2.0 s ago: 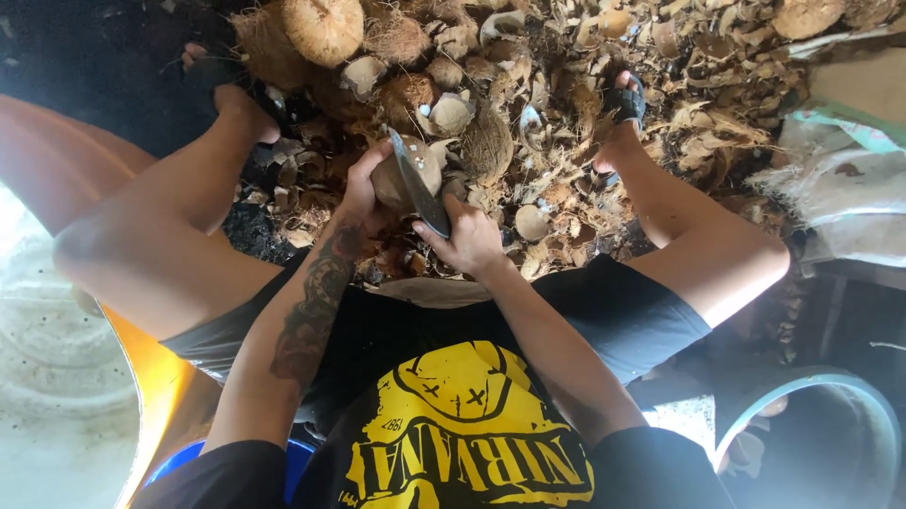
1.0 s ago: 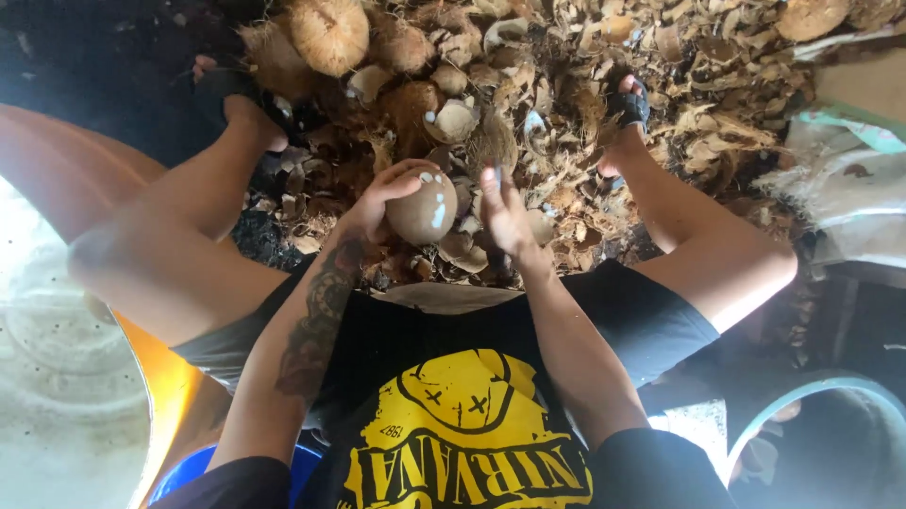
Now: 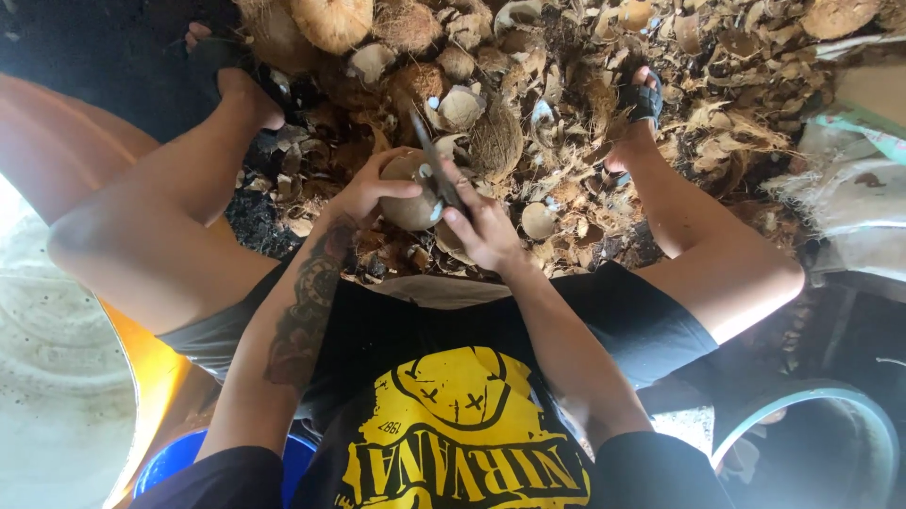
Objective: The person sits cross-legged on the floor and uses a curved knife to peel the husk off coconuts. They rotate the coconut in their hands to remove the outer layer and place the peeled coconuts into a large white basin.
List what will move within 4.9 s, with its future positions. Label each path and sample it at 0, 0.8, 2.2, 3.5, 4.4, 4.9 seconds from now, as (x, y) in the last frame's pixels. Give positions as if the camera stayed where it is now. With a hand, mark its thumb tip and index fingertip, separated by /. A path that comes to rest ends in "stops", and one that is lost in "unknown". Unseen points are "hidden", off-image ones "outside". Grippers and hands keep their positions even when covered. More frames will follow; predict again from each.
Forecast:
peeled brown coconut with white spots: (411, 191) (396, 173) (439, 165) (405, 180) (404, 217) (412, 193)
curved knife with dark handle: (436, 167) (537, 182) (481, 236) stops
left hand: (422, 193)/(433, 161) (376, 128)/(399, 128) (413, 156)/(422, 126) (401, 121)/(423, 120) (420, 157)/(427, 176) (403, 139)/(413, 141)
right hand: (445, 207)/(448, 161) (500, 202)/(541, 188) (478, 127)/(460, 127) (427, 165)/(423, 137) (414, 190)/(414, 188) (426, 165)/(424, 154)

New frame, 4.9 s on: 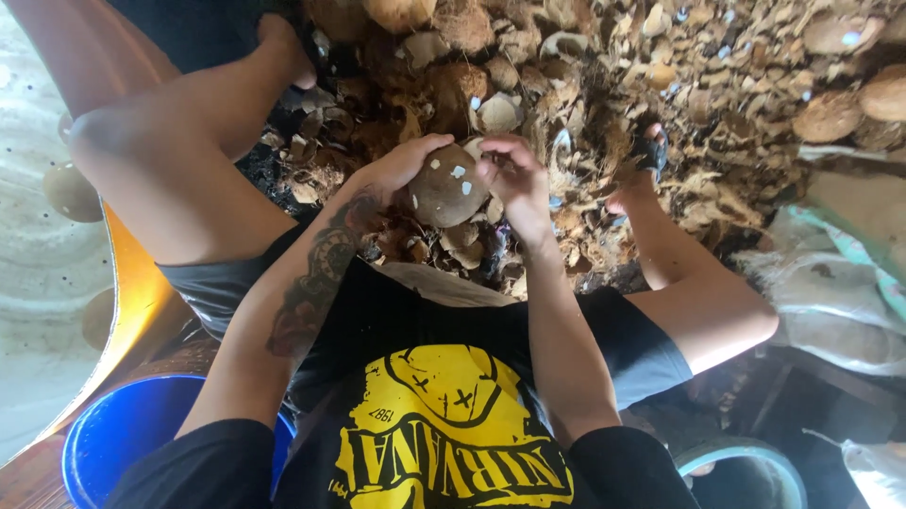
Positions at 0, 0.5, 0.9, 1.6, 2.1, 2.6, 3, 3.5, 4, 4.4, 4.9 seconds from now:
peeled brown coconut with white spots: (447, 185) (436, 193) (442, 196) outside (57, 232) (116, 246) (92, 245) stops
fibrous tan coconut: (399, 10) (399, 10) (399, 10) (399, 10) (399, 10) (399, 10) (399, 10) (399, 10) (399, 10) (399, 10) outside
left hand: (446, 132)/(451, 137) (449, 140)/(459, 152) (463, 145)/(460, 170) outside (100, 216)/(49, 216) (140, 239)/(99, 235) (88, 217)/(88, 219) outside outside outside outside
right hand: (478, 161)/(479, 150) (452, 167)/(457, 160) (481, 147)/(473, 149) outside (112, 134)/(125, 127) (120, 133)/(129, 125) (127, 133)/(140, 131) outside outside (414, 22)/outside outside

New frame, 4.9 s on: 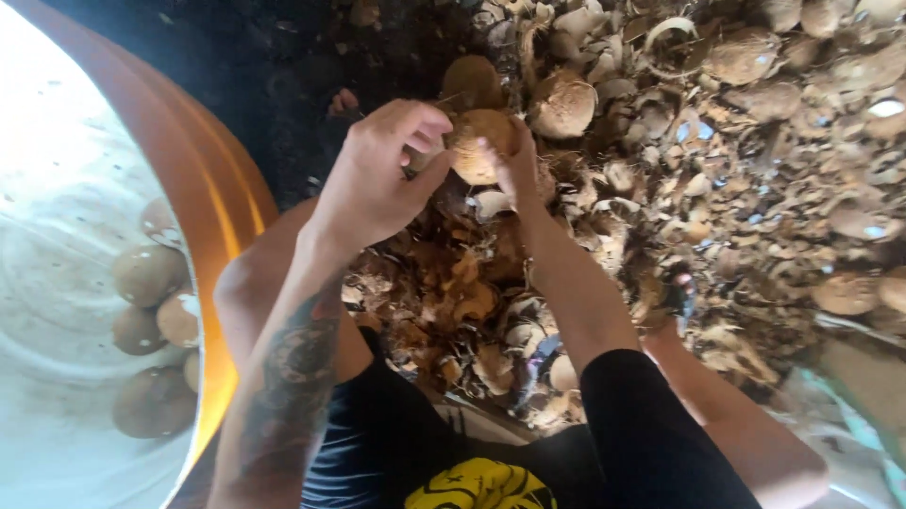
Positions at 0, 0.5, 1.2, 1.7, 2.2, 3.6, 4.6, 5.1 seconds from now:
fibrous tan coconut: (481, 146) (576, 233) (529, 350) (522, 358) (513, 406) (536, 375) (527, 307) (535, 359)
left hand: (453, 153)/(453, 134) (483, 211)/(484, 191) (501, 308)/(526, 286) (526, 371)/(525, 296) (500, 383)/(543, 360) (524, 401)/(553, 328) (519, 348)/(514, 275) (564, 357)/(548, 309)
right hand: (480, 138)/(507, 116) (656, 227)/(606, 190) (609, 405)/(601, 334) (562, 356)/(575, 326) (614, 378)/(552, 363) (766, 405)/(724, 418) (579, 303)/(597, 297) (597, 342)/(567, 303)

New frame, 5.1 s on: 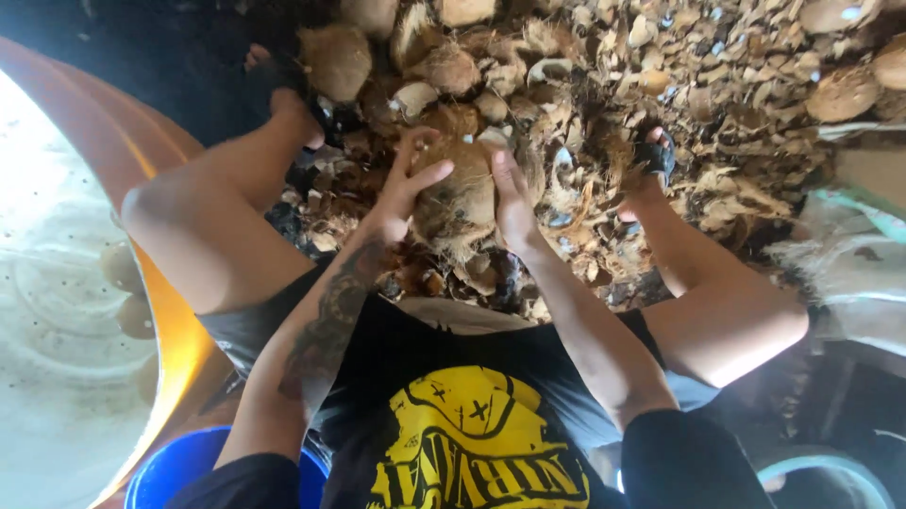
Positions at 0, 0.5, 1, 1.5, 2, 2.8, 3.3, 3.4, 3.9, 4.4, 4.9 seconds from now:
curved knife with dark handle: (512, 263) (512, 263) (512, 263) (512, 263) (512, 263) (512, 263) (512, 263) (512, 263) (512, 263) (508, 251) (542, 223)
fibrous tan coconut: (454, 195) (451, 194) (464, 233) (444, 187) (451, 174) (458, 223) (447, 201) (458, 210) (405, 159) (401, 134) (393, 139)
left hand: (464, 168)/(451, 141) (436, 156)/(449, 162) (425, 161)/(492, 170) (411, 169)/(448, 142) (410, 138)/(435, 143) (434, 194)/(483, 168) (409, 187)/(448, 157) (425, 202)/(458, 164) (348, 133)/(396, 108) (343, 114)/(387, 101) (334, 122)/(374, 106)
right hand: (500, 150)/(477, 137) (497, 162)/(448, 180) (618, 142)/(554, 174) (624, 139)/(615, 132) (551, 138)/(546, 131) (539, 117)/(510, 140) (734, 141)/(687, 157) (736, 147)/(691, 149) (597, 179)/(572, 180) (497, 263)/(507, 264) (527, 245)/(530, 247)

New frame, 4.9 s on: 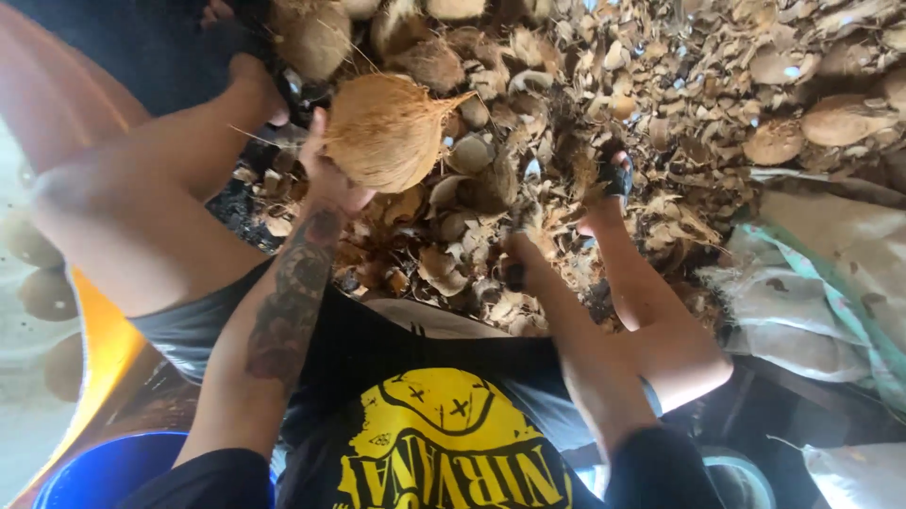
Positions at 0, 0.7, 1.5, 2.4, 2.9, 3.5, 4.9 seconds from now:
curved knife with dark handle: (520, 233) (516, 331) (463, 262) (640, 325) (616, 402) (534, 381) (461, 278)
fibrous tan coconut: (382, 133) (395, 172) (400, 184) (397, 201) (395, 195) (400, 190) (402, 183)
left hand: (321, 108)/(364, 94) (361, 141)/(387, 141) (369, 150)/(396, 154) (362, 148)/(406, 163) (356, 157)/(395, 160) (361, 154)/(398, 156) (357, 147)/(406, 138)
right hand: (498, 250)/(501, 252) (478, 323)/(477, 320) (441, 324)/(446, 322) (491, 347)/(502, 350) (457, 316)/(462, 318) (453, 348)/(461, 341) (433, 300)/(436, 294)

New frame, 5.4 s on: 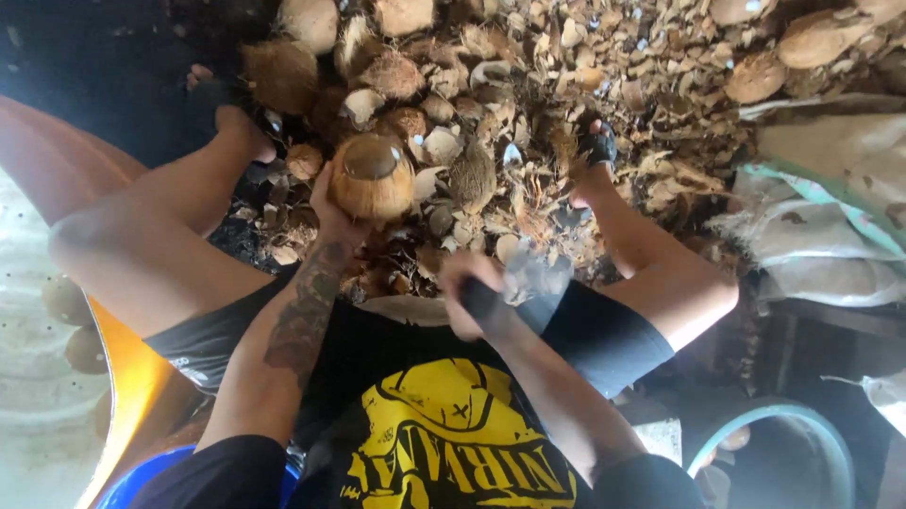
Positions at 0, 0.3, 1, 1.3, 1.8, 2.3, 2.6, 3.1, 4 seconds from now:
curved knife with dark handle: (521, 290) (455, 220) (475, 212) (420, 214) (634, 306) (501, 210) (434, 236) (582, 314) (472, 249)
fibrous tan coconut: (372, 178) (355, 159) (367, 165) (369, 179) (371, 180) (375, 190) (371, 184) (373, 196) (364, 188)
left hand: (323, 165)/(353, 151) (297, 143)/(339, 126) (318, 146)/(350, 140) (329, 151)/(363, 148) (328, 158)/(363, 154) (328, 150)/(376, 151) (326, 155)/(367, 151) (332, 167)/(365, 165) (318, 138)/(361, 157)
right hand: (435, 279)/(434, 278) (450, 273)/(446, 278) (454, 264)/(454, 256) (442, 264)/(438, 258) (465, 278)/(474, 286) (464, 273)/(466, 284) (445, 286)/(447, 289) (454, 285)/(463, 292) (462, 272)/(463, 282)

